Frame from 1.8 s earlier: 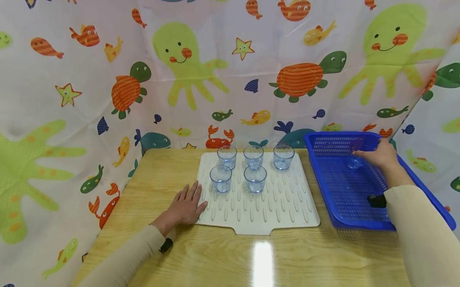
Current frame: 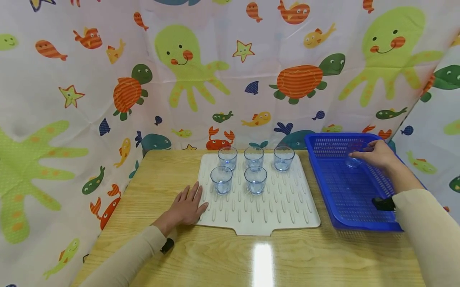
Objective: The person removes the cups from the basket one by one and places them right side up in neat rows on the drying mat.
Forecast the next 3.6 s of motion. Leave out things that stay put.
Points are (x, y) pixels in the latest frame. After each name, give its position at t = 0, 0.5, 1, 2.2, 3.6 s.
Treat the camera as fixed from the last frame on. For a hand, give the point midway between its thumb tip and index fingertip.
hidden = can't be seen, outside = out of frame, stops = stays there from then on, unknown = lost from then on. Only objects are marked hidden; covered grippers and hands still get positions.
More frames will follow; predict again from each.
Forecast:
clear glass cup: (354, 157) (343, 160) (334, 164) (334, 164) (304, 172)
right hand: (361, 148) (349, 152) (339, 158) (336, 157) (306, 167)

